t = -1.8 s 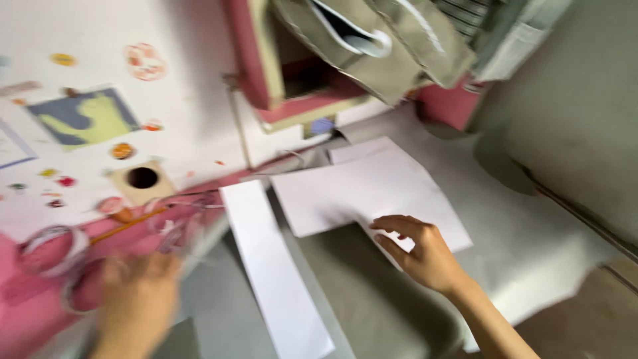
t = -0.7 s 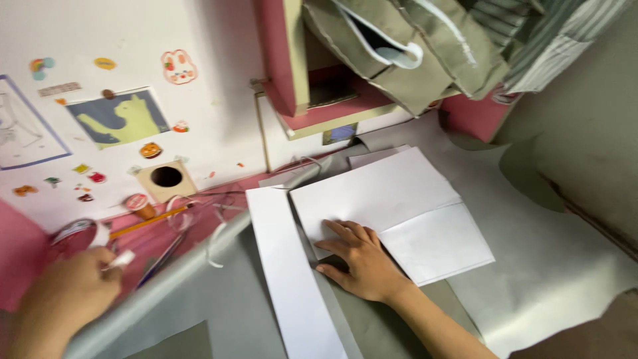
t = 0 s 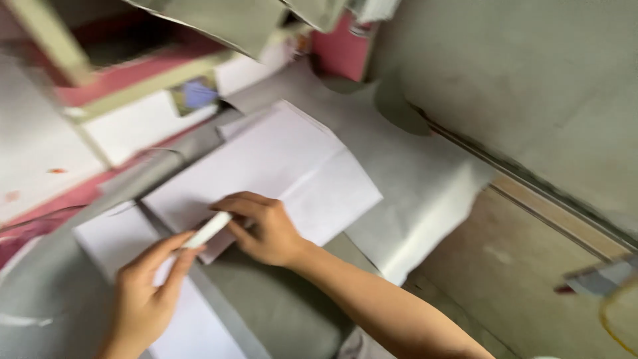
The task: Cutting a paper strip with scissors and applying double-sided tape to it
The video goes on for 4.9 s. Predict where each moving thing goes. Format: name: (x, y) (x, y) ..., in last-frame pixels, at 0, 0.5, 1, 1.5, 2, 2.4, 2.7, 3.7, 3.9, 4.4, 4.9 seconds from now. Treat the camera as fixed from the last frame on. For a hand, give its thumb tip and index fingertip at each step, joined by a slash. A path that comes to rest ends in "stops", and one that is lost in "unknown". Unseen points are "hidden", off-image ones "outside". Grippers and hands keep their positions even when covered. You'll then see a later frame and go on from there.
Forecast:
thin roll of double-sided tape: (207, 231) (211, 230) (212, 233) (197, 259) (209, 264) (154, 276) outside outside (72, 351) (130, 352) (224, 301)
long white paper strip: (171, 304) (171, 304) (171, 304) (171, 304) (171, 304) (171, 304) (165, 324) (166, 337) (172, 335) outside outside
left hand: (190, 253)/(194, 236) (186, 246)/(203, 229) (193, 258)/(197, 238) (172, 306)/(194, 273) (199, 301)/(206, 277) (134, 284)/(137, 269) outside outside (19, 349)/(25, 334) (110, 354)/(109, 327) outside/(168, 337)
right hand: (226, 220)/(213, 207) (228, 214)/(214, 204) (227, 218)/(213, 206) (220, 225)/(204, 218) (225, 237)/(203, 232) (199, 257)/(197, 227) outside/(167, 301) (226, 339)/(203, 340) (206, 356)/(174, 307) outside/(186, 339) (258, 324)/(253, 306)

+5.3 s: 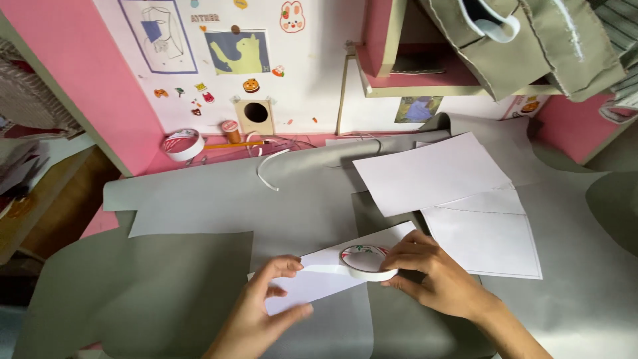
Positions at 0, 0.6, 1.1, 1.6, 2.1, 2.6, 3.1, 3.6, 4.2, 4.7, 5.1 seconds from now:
thin roll of double-sided tape: (368, 262) (358, 252) (397, 232) (433, 224) (435, 226) (435, 226) (484, 195) (407, 113) (357, 157) (355, 176) (323, 136)
long white paper strip: (334, 271) (335, 259) (337, 243) stops
left hand: (309, 307)/(301, 272) (302, 280)/(294, 273) (249, 272)/(249, 275) (249, 271)/(250, 275) (242, 274)/(246, 275) (240, 275)/(244, 278) (256, 243)/(240, 233) (320, 200)/(300, 159) (325, 171)/(332, 164) (339, 186)/(338, 137) (307, 133)/(313, 104)
right hand: (384, 286)/(379, 278) (372, 281)/(368, 274) (408, 254)/(405, 242) (440, 252)/(431, 234) (436, 253)/(434, 238) (432, 251)/(430, 242) (464, 228)/(467, 219) (398, 158)/(392, 148) (335, 189)/(324, 179) (353, 191)/(344, 186) (425, 225)/(417, 227)

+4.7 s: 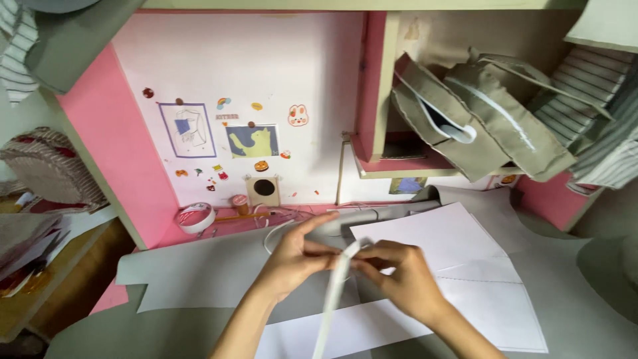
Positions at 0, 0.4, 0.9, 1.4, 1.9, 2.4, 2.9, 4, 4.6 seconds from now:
thin roll of double-sided tape: (357, 251) (328, 214) (319, 203) (329, 204) (338, 204) (338, 215) (347, 228) (281, 202) (230, 219)
orange-handled scissors: hidden hidden (404, 264) (400, 266) (396, 270) (433, 289) (417, 237) (392, 259) (380, 263)
cut length of white tape: hidden hidden hidden hidden hidden hidden hidden (298, 239) (246, 214)
left hand: (343, 261)/(341, 215) (314, 212)/(318, 187) (311, 194)/(314, 182) (324, 191)/(325, 184) (333, 196)/(337, 180) (339, 201)/(341, 192) (356, 228)/(356, 207) (275, 198)/(270, 161) (226, 172)/(213, 144)
right hand: (355, 265)/(347, 260) (426, 295)/(419, 297) (410, 274)/(402, 252) (406, 287)/(402, 290) (401, 287)/(407, 284) (438, 302)/(427, 283) (430, 262)/(414, 237) (397, 279)/(393, 255) (387, 285)/(388, 258)

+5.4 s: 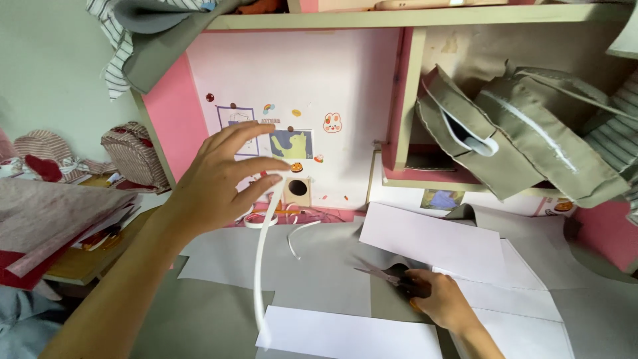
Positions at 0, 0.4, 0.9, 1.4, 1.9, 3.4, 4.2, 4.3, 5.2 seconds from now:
orange-handled scissors: (397, 282) (398, 290) (399, 290) (400, 290) (402, 289) (397, 290) (382, 269) (373, 248) (355, 178)
cut length of white tape: (259, 254) (310, 268) (371, 272) (380, 270) (409, 247) (304, 151) (295, 167) (294, 166) (327, 169)
left hand: (277, 177)/(289, 171) (315, 207)/(329, 196) (382, 239)/(401, 218) (308, 203)/(312, 178) (368, 270)/(376, 270) (304, 181)/(306, 165) (290, 170)/(286, 155) (290, 169)/(286, 153) (323, 203)/(319, 155)
right hand: (419, 303)/(406, 274) (403, 299)/(395, 278) (374, 280)/(373, 268) (386, 291)/(383, 296) (399, 246)/(401, 243) (419, 291)/(409, 279) (397, 283)/(388, 258) (377, 263)/(371, 243) (341, 195)/(358, 177)

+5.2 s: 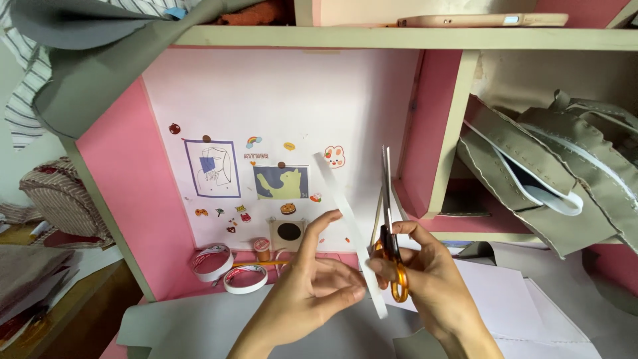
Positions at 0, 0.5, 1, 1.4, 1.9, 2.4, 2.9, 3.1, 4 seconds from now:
orange-handled scissors: (390, 239) (399, 231) (404, 226) (343, 293) (330, 301) (330, 301) (334, 303) (333, 299) (338, 301)
cut length of white tape: (354, 231) (365, 232) (330, 219) (248, 193) (254, 202) (252, 200) (253, 200) (252, 199) (263, 207)
left hand: (364, 292)/(343, 215) (379, 304)/(345, 215) (341, 273)/(300, 198) (269, 230)/(197, 171) (274, 233)/(217, 180) (276, 235)/(221, 180) (279, 237)/(223, 182) (278, 236)/(224, 181) (282, 240)/(229, 183)
right hand: (372, 264)/(390, 236) (381, 253)/(396, 236) (384, 244)/(395, 232) (340, 317)/(321, 286) (326, 324)/(310, 294) (323, 326)/(310, 282) (323, 327)/(310, 285) (325, 326)/(310, 287) (330, 325)/(313, 288)

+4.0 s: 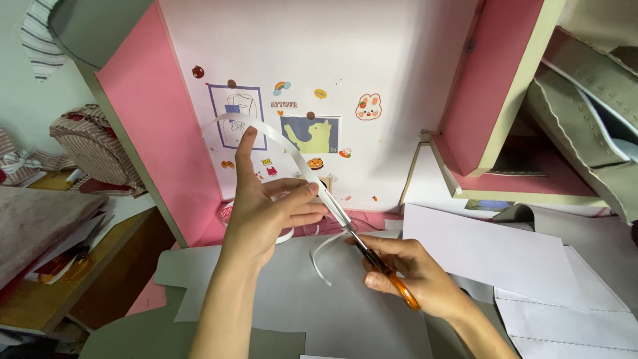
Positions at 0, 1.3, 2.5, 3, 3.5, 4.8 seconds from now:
cut length of white tape: (294, 154) (290, 150) (305, 150) (327, 148) (327, 147) (320, 147)
left hand: (315, 189)/(257, 127) (310, 183)/(260, 128) (332, 194)/(289, 132) (351, 204)/(314, 144) (354, 202)/(308, 134) (348, 203)/(296, 130)
right hand: (362, 278)/(343, 242) (352, 276)/(346, 241) (354, 273)/(340, 251) (356, 263)/(344, 239) (352, 261)/(346, 239) (345, 265)/(345, 252)

